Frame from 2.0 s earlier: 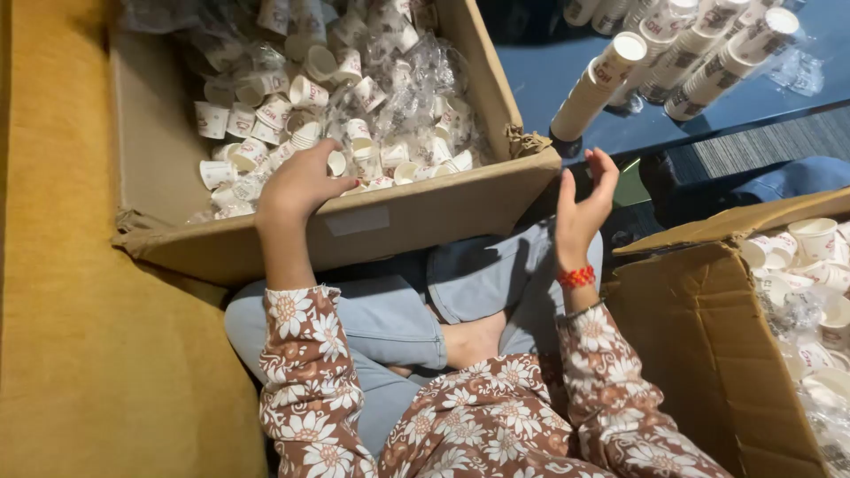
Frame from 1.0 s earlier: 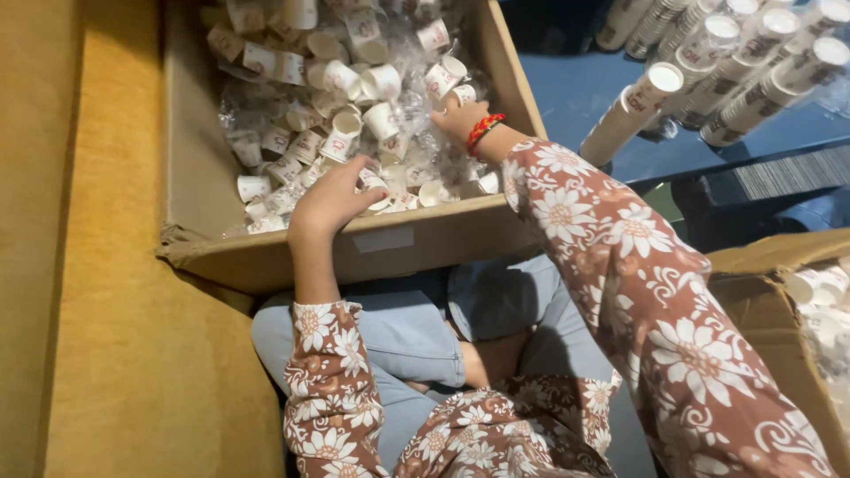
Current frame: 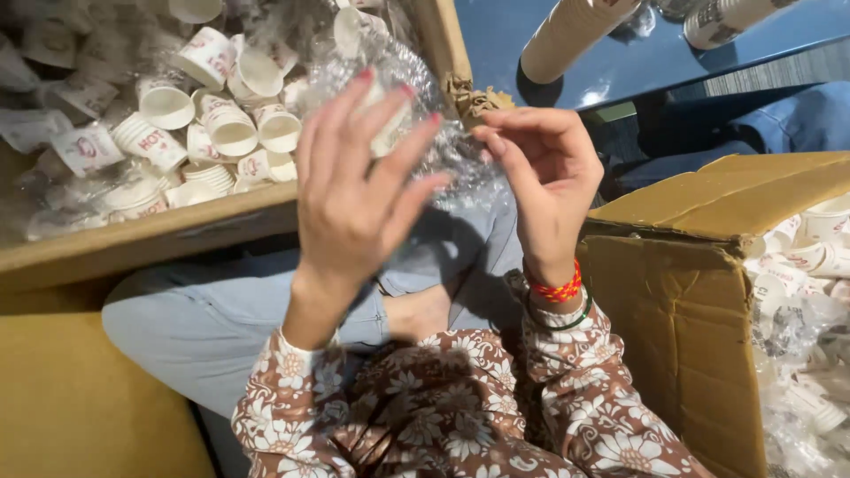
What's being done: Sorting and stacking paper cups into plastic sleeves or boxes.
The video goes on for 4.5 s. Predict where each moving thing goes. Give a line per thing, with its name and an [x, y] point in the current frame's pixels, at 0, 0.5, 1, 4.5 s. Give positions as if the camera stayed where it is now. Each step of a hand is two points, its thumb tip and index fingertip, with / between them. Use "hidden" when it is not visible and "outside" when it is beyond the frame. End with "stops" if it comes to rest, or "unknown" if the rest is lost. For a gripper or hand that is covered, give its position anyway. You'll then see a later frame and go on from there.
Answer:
tall stack of white paper cups: [571, 33] [571, 33] [571, 33] [556, 41]
clear plastic sleeve: [405, 126] [442, 188] [529, 249] outside
left hand: [447, 164]/[426, 101] [518, 233]/[533, 203] [509, 208]/[492, 183] [513, 15]/[499, 21]
right hand: [500, 137]/[511, 121] [532, 185]/[548, 182] [557, 229]/[552, 212] [571, 55]/[584, 55]

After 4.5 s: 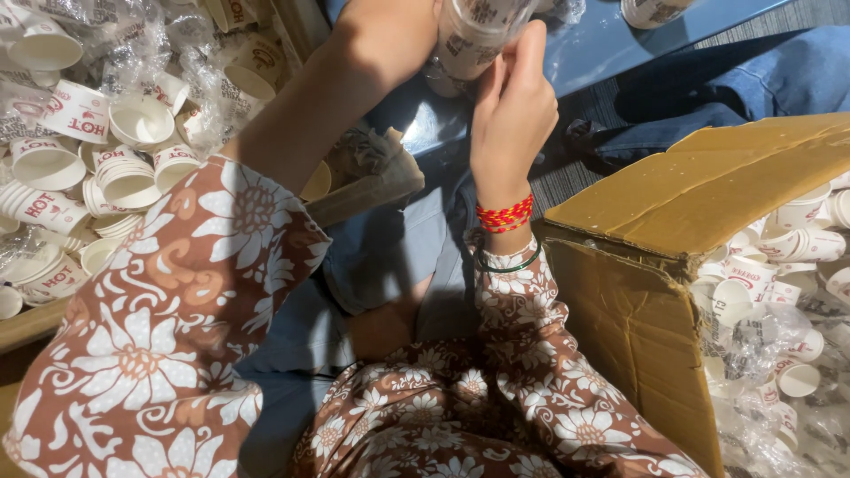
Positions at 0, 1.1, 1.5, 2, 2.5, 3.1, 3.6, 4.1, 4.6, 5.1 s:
tall stack of white paper cups: [471, 40] [472, 47] [479, 106] [531, 122] [530, 202] [325, 468] outside outside outside outside
clear plastic sleeve: [475, 27] [478, 37] [480, 124] [542, 141] [525, 218] [326, 443] outside outside outside outside
left hand: outside/[429, 5] outside [465, 17]/[448, 22] outside [570, 38]/outside [257, 361]/[229, 370] [20, 391]/[24, 383] outside outside outside/[288, 470]
right hand: [498, 51]/[511, 51] [488, 82]/[492, 70] [464, 85]/[509, 47] [470, 118]/[497, 91] [568, 61]/[536, 68] [354, 423]/[317, 389] outside outside [611, 470]/[522, 404] outside/[232, 476]

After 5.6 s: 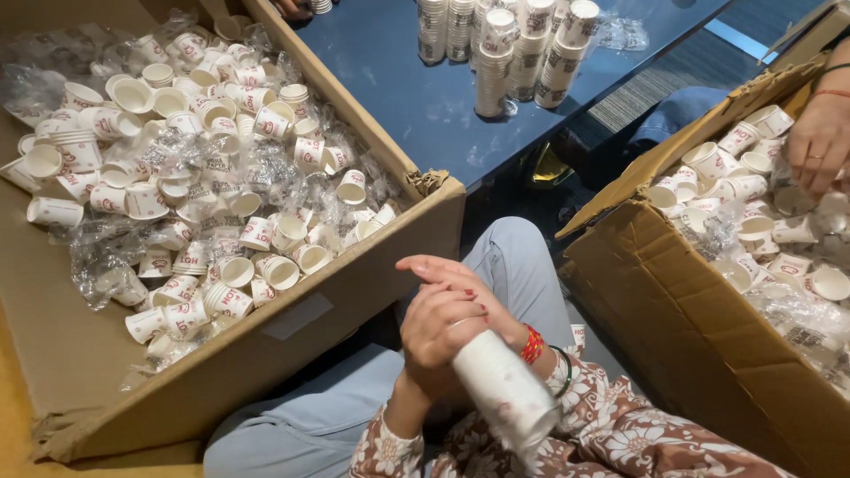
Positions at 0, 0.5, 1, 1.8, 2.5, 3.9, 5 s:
tall stack of white paper cups: [502, 385] [306, 369] [546, 116] [470, 71] stops
clear plastic sleeve: [505, 392] [306, 369] [546, 116] [470, 71] stops
left hand: [506, 343]/[488, 319] [365, 338]/[330, 320] [383, 308]/[331, 285] [248, 337]/[218, 329] [192, 321]/[192, 288] [207, 308]/[209, 267] [252, 322]/[230, 284]
right hand: [428, 283]/[411, 278] [395, 365]/[381, 308] [503, 143]/[532, 124] [475, 142]/[481, 128] [277, 321]/[251, 334] [292, 292]/[242, 296] [305, 301]/[262, 314]

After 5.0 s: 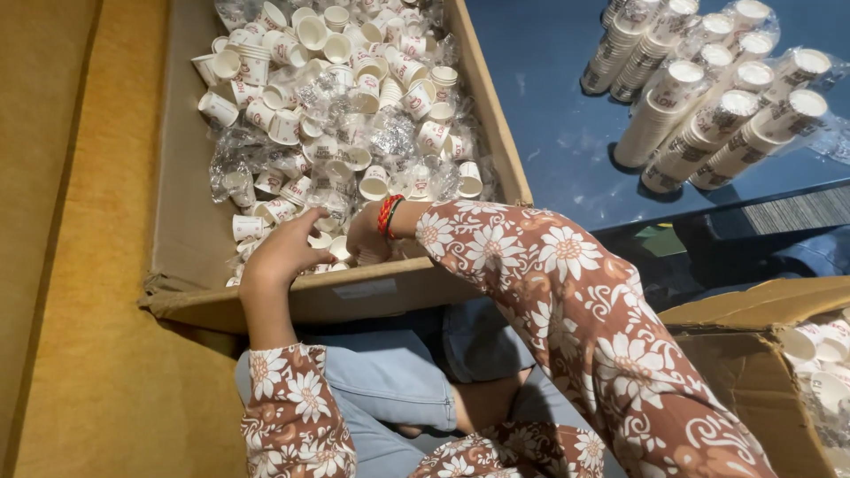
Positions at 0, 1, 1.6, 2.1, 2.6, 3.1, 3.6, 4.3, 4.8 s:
short stack of white paper cups: hidden [291, 200] [290, 186] [304, 205] [308, 212] [312, 210] [318, 210] [303, 206] [299, 195]
handful of white paper cups: hidden hidden hidden hidden hidden hidden [373, 191] [328, 160] [314, 152]
left hand: [331, 259]/[326, 216] [319, 213]/[280, 180] [323, 208]/[275, 167] [324, 214]/[287, 182] [336, 214]/[288, 162] [332, 217]/[299, 197] [340, 217]/[304, 187] [323, 215]/[283, 187] [322, 203]/[274, 169]
right hand: [380, 259]/[339, 253] [303, 146]/[290, 126] [292, 142]/[271, 155] [301, 157]/[304, 152] [302, 178]/[320, 176] [342, 205]/[351, 200] [396, 238]/[388, 235] [332, 165]/[316, 160] [310, 161]/[282, 144]

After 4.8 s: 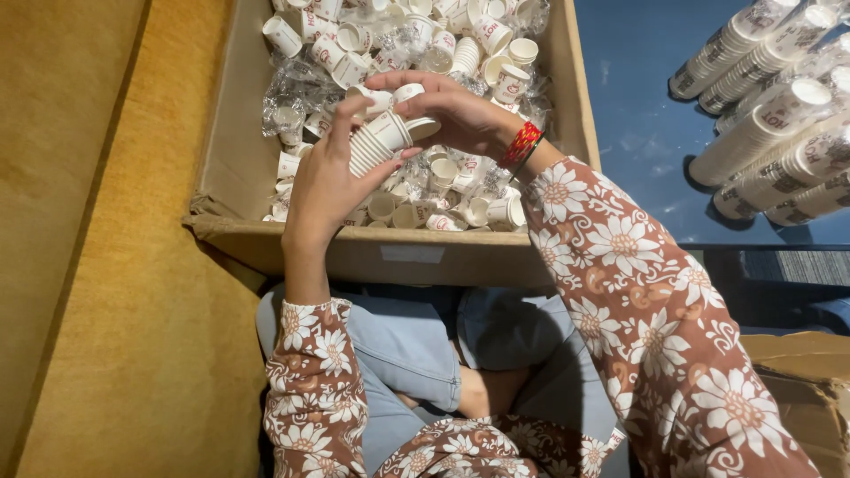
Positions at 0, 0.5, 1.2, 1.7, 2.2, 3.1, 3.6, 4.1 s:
short stack of white paper cups: [375, 143] [358, 140] [380, 160] [388, 161] [386, 170] [382, 154] [382, 168] [381, 164]
handful of white paper cups: [402, 102] [402, 89] [411, 136] hidden hidden hidden hidden hidden
left hand: [397, 158]/[356, 110] [383, 146]/[351, 100] [402, 180]/[377, 103] [415, 188]/[404, 121] [398, 194]/[387, 144] [398, 177]/[392, 111] [390, 195]/[383, 141] [390, 193]/[384, 138]
right hand: [398, 110]/[370, 86] [410, 100]/[383, 69] [390, 112]/[391, 106] [415, 77]/[384, 88] [490, 95]/[492, 82] [409, 103]/[414, 109] [495, 126]/[519, 103] [463, 103]/[472, 93]

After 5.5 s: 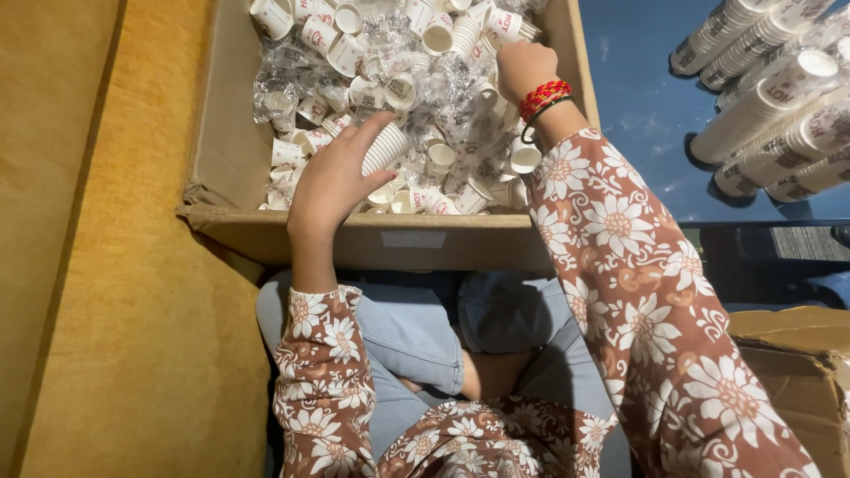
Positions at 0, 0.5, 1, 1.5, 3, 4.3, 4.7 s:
short stack of white paper cups: [381, 147] [382, 144] [382, 154] [379, 161] [379, 156] [358, 116] [387, 133]
few nested white paper cups: hidden hidden hidden hidden hidden [419, 120] [423, 72]
left hand: [392, 176]/[388, 113] [391, 173]/[382, 99] [392, 183]/[388, 116] [385, 189]/[381, 130] [381, 188]/[379, 116] [376, 133]/[343, 60] [394, 164]/[387, 91]
right hand: [510, 66]/[511, 61] [449, 58]/[456, 49] [408, 133]/[406, 134] [409, 130]/[395, 114] [460, 187]/[443, 172] [405, 110]/[389, 112] [423, 27]/[392, 31]

